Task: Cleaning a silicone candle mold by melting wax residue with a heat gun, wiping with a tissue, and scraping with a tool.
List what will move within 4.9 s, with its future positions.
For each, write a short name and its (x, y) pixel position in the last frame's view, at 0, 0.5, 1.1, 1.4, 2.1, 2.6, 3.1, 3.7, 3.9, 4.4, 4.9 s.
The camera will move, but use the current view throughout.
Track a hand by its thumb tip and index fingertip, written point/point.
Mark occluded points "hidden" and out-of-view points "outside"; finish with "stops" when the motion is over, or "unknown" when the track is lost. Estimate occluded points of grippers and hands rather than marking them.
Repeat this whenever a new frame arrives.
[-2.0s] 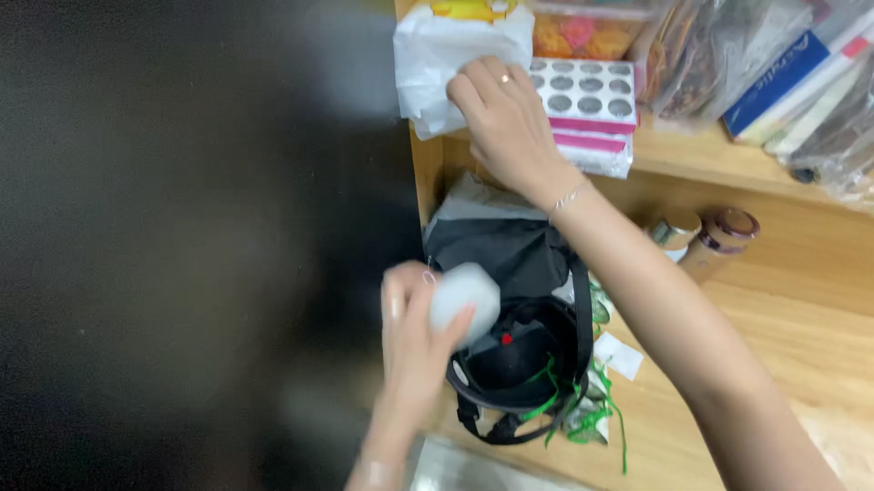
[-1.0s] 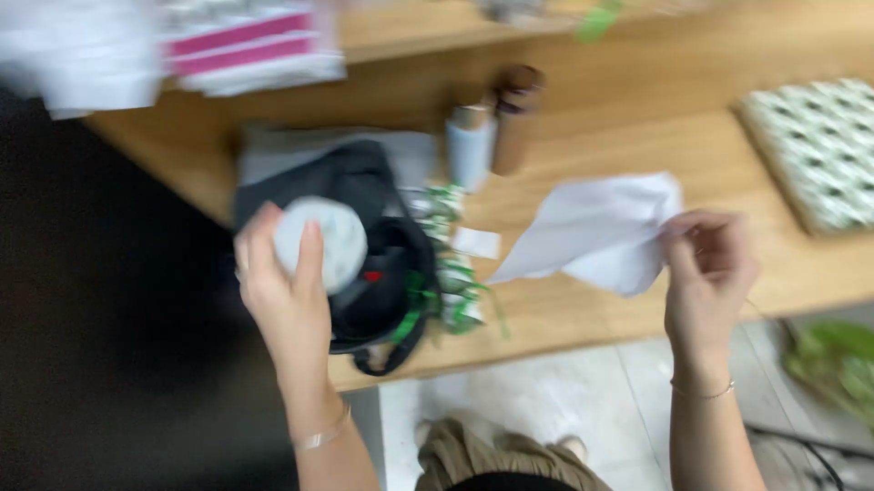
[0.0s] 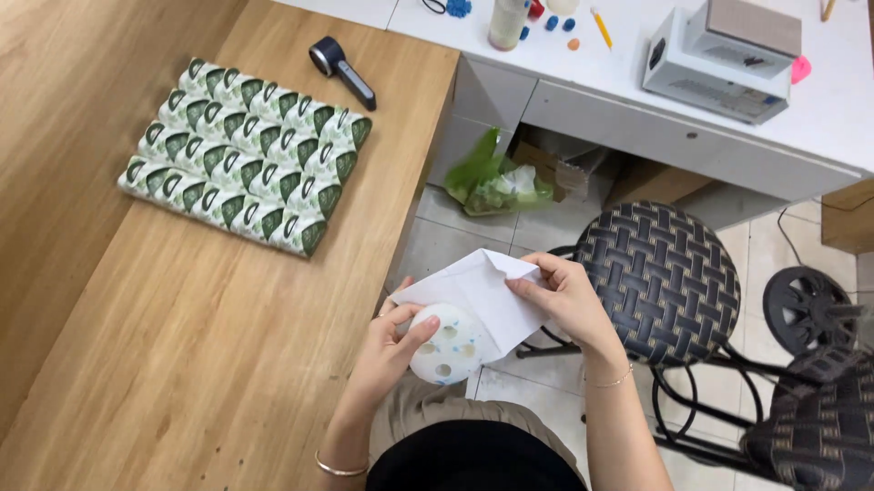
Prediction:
round white silicone mold: (444, 344) (417, 247) (354, 220) (366, 177) (413, 93) (390, 82) (443, 47) (479, 36) stops
white tissue: (481, 297) (450, 224) (397, 190) (420, 168) (403, 105) (356, 100) (358, 104) stops
black heat gun with red nozzle: hidden hidden hidden (485, 56) (485, 56) (485, 56) (510, 17) outside outside outside outside
left hand: (433, 317)/(443, 314) (411, 231)/(415, 239) (327, 228)/(350, 225) (340, 184)/(363, 185) (400, 89)/(406, 109) (370, 81)/(377, 108) (430, 42)/(436, 68) (472, 53)/(460, 60) (408, 57)/(404, 66) (367, 113)/(329, 95) (371, 117)/(335, 98)
right hand: (513, 282)/(508, 272) (430, 215)/(414, 223) (392, 179)/(379, 176) (418, 147)/(414, 142) (508, 88)/(507, 90) (473, 37)/(488, 23) outside outside outside outside outside

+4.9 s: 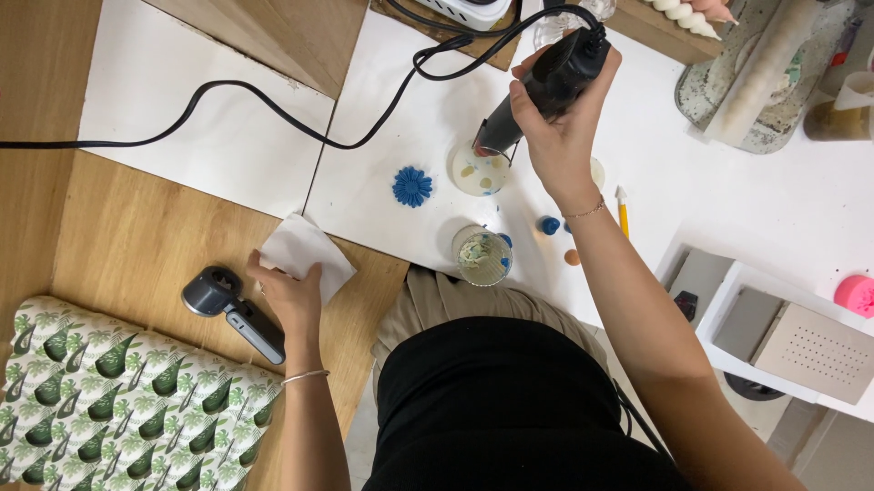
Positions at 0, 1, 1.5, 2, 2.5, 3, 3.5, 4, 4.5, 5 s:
white tissue: (306, 255) (310, 244) (331, 244) (336, 243) (361, 227) (418, 178) (465, 137) (458, 152) (433, 165) (490, 144)
black heat gun with red nozzle: (542, 90) (541, 92) (527, 92) (514, 97) (528, 90) (536, 75) (573, 63) (551, 80) (570, 90) (559, 95)
left hand: (320, 267)/(260, 254) (299, 259)/(240, 228) (306, 250)/(300, 224) (310, 250)/(314, 226) (348, 233)/(336, 214) (408, 194)/(403, 160) (465, 173)/(488, 145) (457, 194)/(470, 166) (415, 165)/(422, 143) (423, 151)/(428, 131)
right hand: (513, 85)/(564, 59) (514, 83)/(563, 62) (496, 93)/(550, 52) (483, 103)/(532, 60) (493, 87)/(552, 47) (524, 64)/(569, 19) (544, 55)/(584, 9) (485, 99)/(485, 45) (513, 84)/(533, 31) (509, 137)/(509, 130)

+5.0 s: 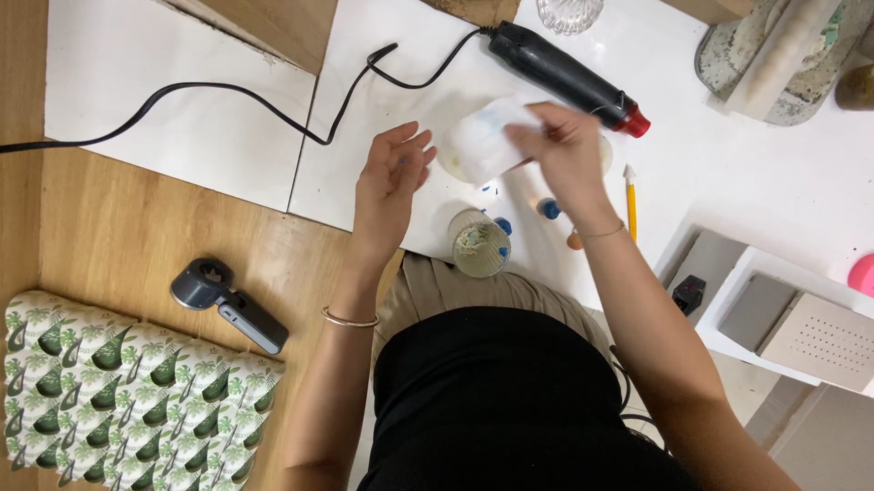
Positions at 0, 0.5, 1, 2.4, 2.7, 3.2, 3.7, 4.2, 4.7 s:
round white silicone mold: (460, 158) (461, 166) (460, 154) (471, 154) (468, 155) (465, 158) (477, 155) (481, 158) (468, 150)
white tissue: (489, 139) (471, 125) (462, 133) (493, 119) (478, 136) (486, 129) (494, 122) (557, 129) (468, 140)
left hand: (416, 155)/(421, 131) (482, 191)/(428, 110) (486, 182)/(424, 107) (482, 186)/(435, 112) (484, 184)/(435, 115) (487, 184)/(439, 122) (486, 179)/(443, 120) (483, 189)/(456, 128) (480, 181)/(454, 129)
right hand: (510, 131)/(509, 124) (468, 163)/(466, 143) (481, 165)/(489, 140) (493, 143)/(494, 133) (475, 171)/(479, 143) (476, 145)/(487, 143) (508, 133)/(508, 117) (560, 148)/(564, 159) (467, 161)/(476, 158)

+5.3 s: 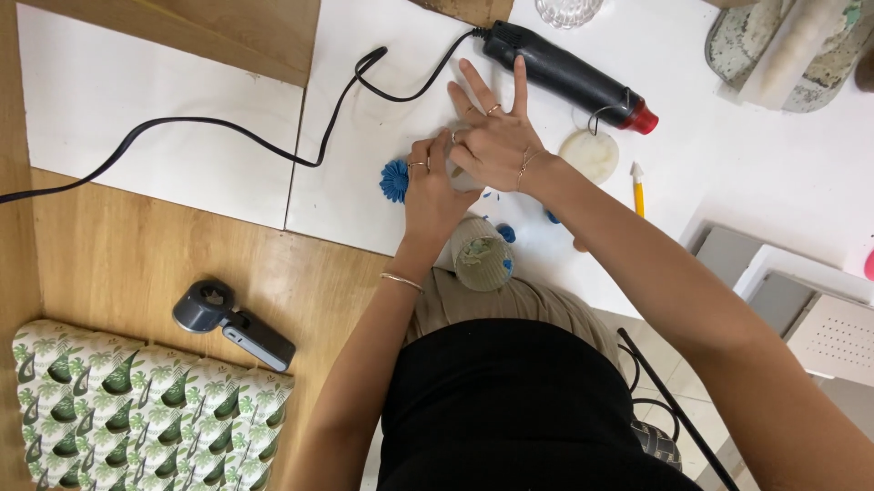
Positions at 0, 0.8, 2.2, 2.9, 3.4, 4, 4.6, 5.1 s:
round white silicone mold: (462, 161) (477, 163) (471, 168) (479, 163) (475, 153) (475, 153) (472, 170) (459, 159)
white tissue: (507, 139) (592, 136) hidden (521, 132) (532, 170) (509, 198) (526, 158) hidden
left hand: (483, 189)/(446, 128) (482, 193)/(454, 141) (482, 197)/(458, 135) (477, 197)/(454, 133) (482, 161)/(510, 159) (480, 185)/(498, 173) (486, 202)/(449, 136) (493, 191)/(432, 113)
right hand: (455, 148)/(471, 159) (619, 119)/(593, 134) (465, 148)/(485, 154) (524, 120)/(525, 143) (540, 153)/(530, 144) (546, 185)/(538, 182) (526, 143)/(534, 137) (459, 172)/(480, 156)

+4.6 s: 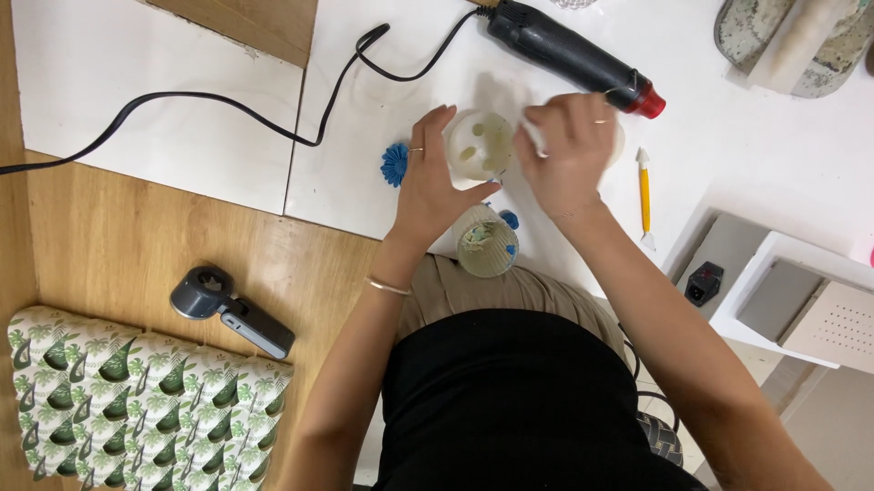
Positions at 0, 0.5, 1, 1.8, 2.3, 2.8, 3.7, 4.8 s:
white tissue: (534, 134) hidden hidden (421, 162) hidden hidden hidden hidden
black heat gun with red nozzle: (575, 57) (575, 57) (575, 57) (565, 61) (576, 49) (551, 43) (524, 36) (540, 55)
left hand: (493, 180)/(455, 112) (500, 170)/(437, 89) (498, 170)/(438, 91) (436, 161)/(440, 152) (482, 188)/(478, 110) (489, 179)/(448, 109) (479, 183)/(439, 117) (477, 183)/(437, 117)
right hand: (534, 118)/(542, 111) (465, 151)/(486, 135) (463, 125)/(485, 130) (519, 84)/(551, 16) (543, 59)/(562, 6) (514, 45)/outside (485, 43)/outside (502, 74)/outside

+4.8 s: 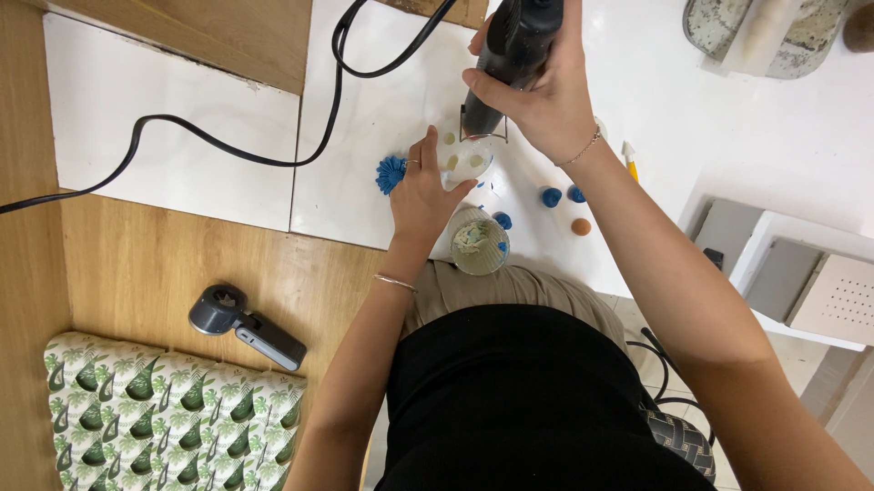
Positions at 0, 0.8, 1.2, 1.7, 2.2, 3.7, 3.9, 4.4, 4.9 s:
white tissue: hidden hidden hidden (424, 181) (456, 159) (498, 142) (519, 127) (477, 119) (478, 128)
left hand: (473, 187)/(428, 127) (473, 187)/(429, 127) (473, 187)/(428, 128) (456, 177)/(411, 141) (456, 162)/(413, 131) (494, 172)/(423, 97) (491, 170)/(421, 94) (486, 161)/(422, 97) (492, 171)/(429, 100)
right hand: (476, 79)/outside (457, 84)/(513, 0) (458, 84)/outside (470, 94)/(447, 23) (453, 132)/(451, 98) (513, 190)/(491, 147) (543, 169)/(518, 140) (480, 176)/(476, 132) (497, 158)/(474, 150)

